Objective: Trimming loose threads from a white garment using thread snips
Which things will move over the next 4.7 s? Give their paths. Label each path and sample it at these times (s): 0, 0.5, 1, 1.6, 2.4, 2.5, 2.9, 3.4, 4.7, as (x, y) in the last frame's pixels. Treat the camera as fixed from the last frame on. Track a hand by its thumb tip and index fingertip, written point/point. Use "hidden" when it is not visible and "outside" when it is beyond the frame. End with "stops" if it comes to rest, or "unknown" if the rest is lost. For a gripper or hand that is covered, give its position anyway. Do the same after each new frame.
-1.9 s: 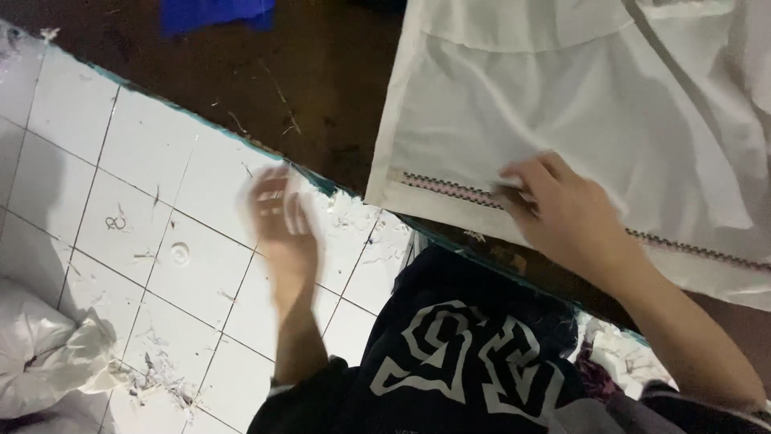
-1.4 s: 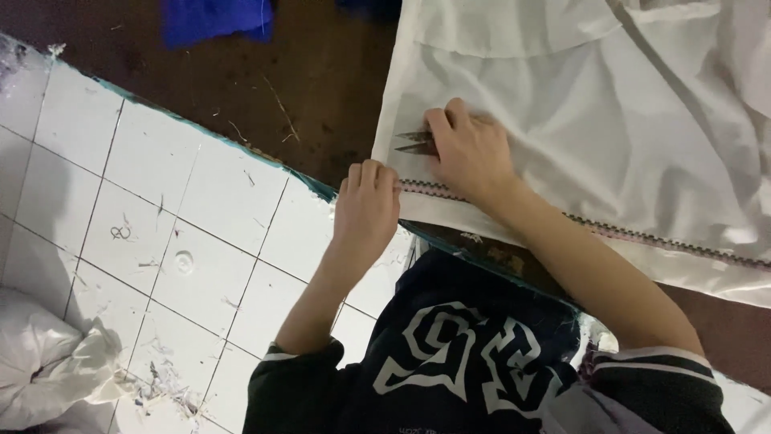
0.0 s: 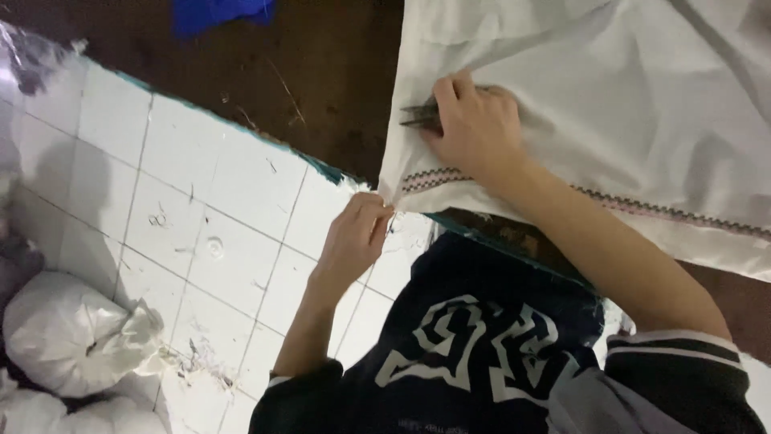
white garment with patterned trim: (596, 108) (611, 100) (611, 96) (598, 103) (719, 115) (730, 115) outside outside outside
metal thread snips: (425, 117) (421, 122) (398, 161) (402, 153) outside outside outside outside (702, 211)
left hand: (388, 217)/(387, 214) (386, 203)/(389, 203) (399, 201)/(400, 203) (295, 247)/(303, 223) (339, 229)/(319, 237) (320, 236)/(326, 218) (462, 196)/(461, 139) (415, 91)/(428, 51) (693, 226)/(757, 178)
right hand: (421, 125)/(449, 97) (420, 138)/(440, 101) (413, 156)/(417, 146) (416, 172)/(422, 134) outside outside outside outside (713, 229)/(731, 196)

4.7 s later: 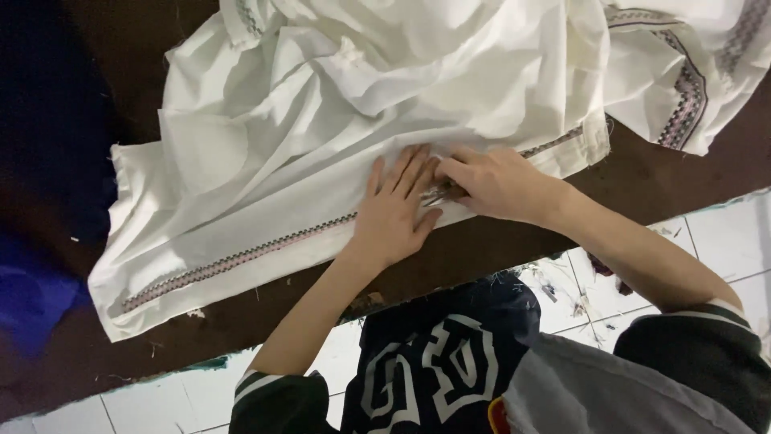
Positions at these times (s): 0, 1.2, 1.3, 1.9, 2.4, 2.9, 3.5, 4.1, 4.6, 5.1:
white garment with patterned trim: (416, 115) (412, 97) (399, 112) (408, 110) (401, 124) (400, 118) (407, 115) (408, 116) (425, 114) (422, 120)
metal thread snips: (443, 192) (639, 224) (651, 252) (521, 241) (541, 248) (541, 206) (521, 220) (580, 199) (553, 191) (524, 213)
left hand: (442, 209)/(436, 158) (379, 236)/(374, 186) (357, 251)/(351, 197) (483, 167)/(499, 156) (497, 182)/(493, 182) (495, 196)/(497, 190) (475, 170)/(483, 177) (518, 233)/(499, 209) (489, 221)/(491, 217) (478, 223)/(482, 219)
right hand: (461, 195)/(445, 172) (630, 205)/(627, 204) (647, 254)/(645, 253) (537, 237)/(520, 208) (536, 258)/(538, 227) (540, 225)/(556, 190) (528, 238)/(534, 221) (564, 221)/(581, 183) (550, 200)/(537, 169) (526, 225)/(518, 181)

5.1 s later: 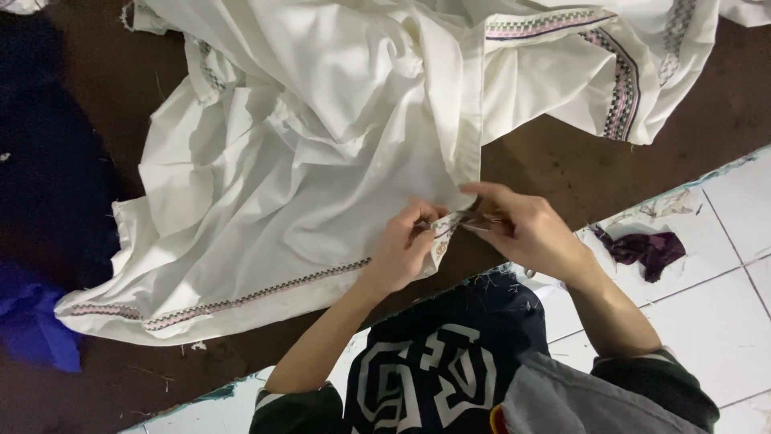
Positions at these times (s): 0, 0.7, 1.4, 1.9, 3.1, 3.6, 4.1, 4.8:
metal thread snips: (475, 221) (621, 240) (508, 223) (502, 219) (487, 227) (471, 229) (560, 217) (494, 245)
left hand: (434, 234)/(439, 229) (460, 225)/(459, 215) (453, 221)/(474, 209) (456, 224)/(474, 213) (462, 235)/(480, 212) (468, 246)/(471, 221) (461, 235)/(464, 228) (462, 234)/(458, 231)
right hand: (479, 231)/(464, 190) (622, 238)/(612, 244) (506, 243)/(517, 219) (502, 236)/(505, 220) (486, 239)/(496, 226) (461, 240)/(467, 216) (539, 234)/(558, 211) (495, 264)/(508, 246)

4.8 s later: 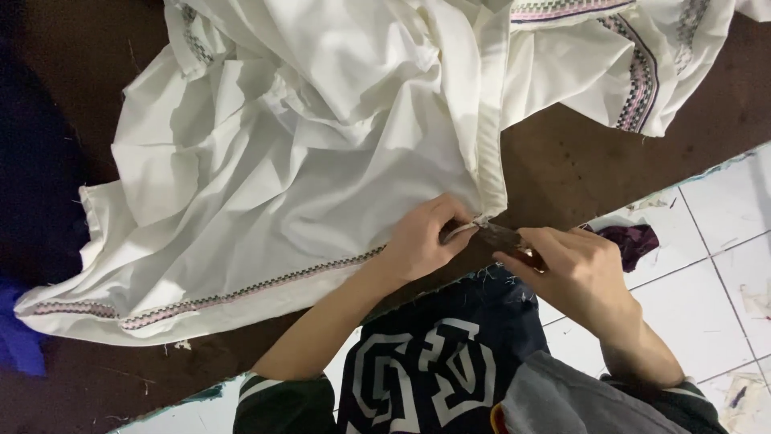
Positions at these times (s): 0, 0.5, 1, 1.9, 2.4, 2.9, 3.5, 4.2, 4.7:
metal thread snips: (506, 239) (495, 237) (494, 233) (508, 233) (511, 190) (532, 238) (525, 246) (484, 211) (465, 204)
left hand: (472, 228)/(468, 224) (469, 228)/(465, 221) (470, 225)/(461, 230) (472, 233)/(471, 232) (499, 258)/(487, 255) (460, 221)/(468, 214) (474, 247)/(478, 232) (446, 211)/(449, 204) (428, 193)/(435, 199)
right hand: (507, 259)/(521, 240) (495, 259)/(508, 241) (495, 252)/(507, 241) (504, 254)/(515, 237) (489, 191)/(509, 177) (521, 248)/(522, 216) (524, 247)/(503, 232) (479, 212)/(472, 193) (468, 218)/(483, 199)

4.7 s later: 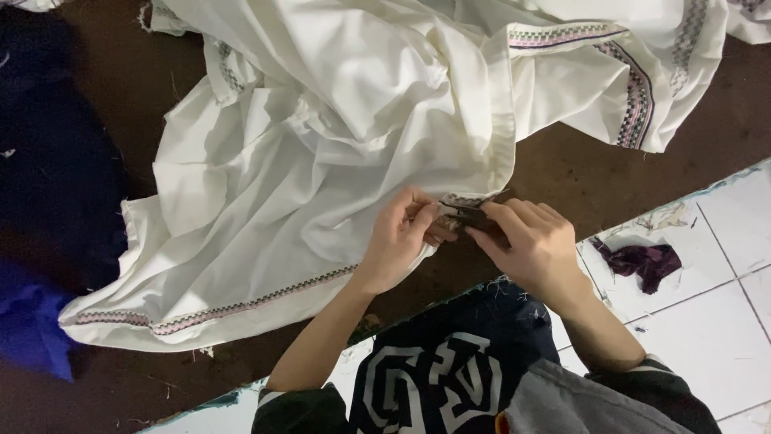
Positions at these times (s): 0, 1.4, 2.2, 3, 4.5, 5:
white garment with patterned trim: (379, 148) (369, 147) (370, 145) (363, 142) (371, 142) (368, 147)
metal thread snips: (470, 216) (498, 192) (493, 233) (472, 204) (512, 239) (493, 223)
left hand: (435, 205)/(441, 211) (436, 195)/(438, 193) (430, 190)/(435, 209) (427, 190)/(440, 199) (429, 190)/(435, 202) (431, 206)/(453, 185)
right hand: (473, 229)/(486, 211) (474, 194)/(480, 181) (495, 243)/(489, 230) (466, 216)/(483, 196) (496, 237)/(491, 234) (562, 226)/(575, 216)

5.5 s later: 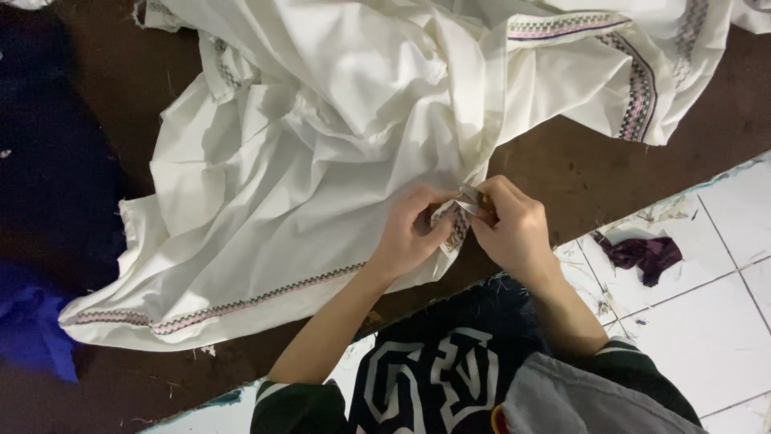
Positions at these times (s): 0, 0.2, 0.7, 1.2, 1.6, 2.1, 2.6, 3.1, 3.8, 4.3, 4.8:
white garment with patterned trim: (376, 145) (372, 146) (358, 148) (364, 145) (358, 146) (359, 149) (362, 144) stops
metal thread snips: (476, 204) (480, 202) (609, 208) (462, 204) (468, 208) (474, 213) (470, 214) (566, 202) (531, 211) (551, 237) (520, 270)
left hand: (449, 211)/(461, 192) (440, 203)/(449, 192) (434, 199)/(453, 186) (440, 208)/(446, 199) (438, 200)/(440, 197) (435, 204)/(443, 203) (436, 201)/(440, 204) (443, 203)/(450, 189) (451, 232)/(452, 206) (410, 201)/(416, 177) (400, 189)/(427, 198)
right hand: (475, 206)/(476, 200) (468, 203)/(470, 206) (587, 209)/(606, 200) (466, 206)/(464, 195) (570, 228)/(552, 218) (463, 210)/(468, 198) (466, 222)/(468, 205) (549, 222)/(572, 195) (526, 219)/(516, 199) (547, 236)/(543, 233) (516, 275)/(502, 260)

